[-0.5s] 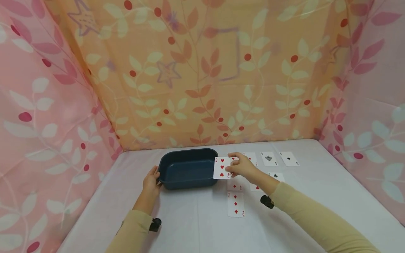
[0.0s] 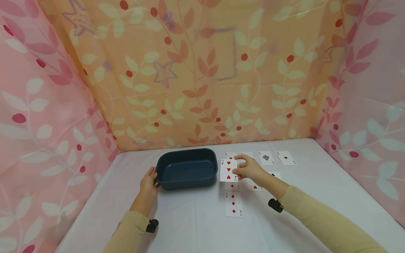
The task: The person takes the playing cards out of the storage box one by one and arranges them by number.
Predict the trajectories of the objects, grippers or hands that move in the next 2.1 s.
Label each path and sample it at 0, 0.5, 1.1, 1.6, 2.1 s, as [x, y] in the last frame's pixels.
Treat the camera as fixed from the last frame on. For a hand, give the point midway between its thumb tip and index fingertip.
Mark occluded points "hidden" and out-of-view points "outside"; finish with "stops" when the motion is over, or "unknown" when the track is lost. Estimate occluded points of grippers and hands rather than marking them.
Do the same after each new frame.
three of hearts playing card: [229, 170] [237, 174] [246, 179] [253, 188] hidden
right hand: [233, 165] [241, 168] [250, 174] [256, 183] unknown

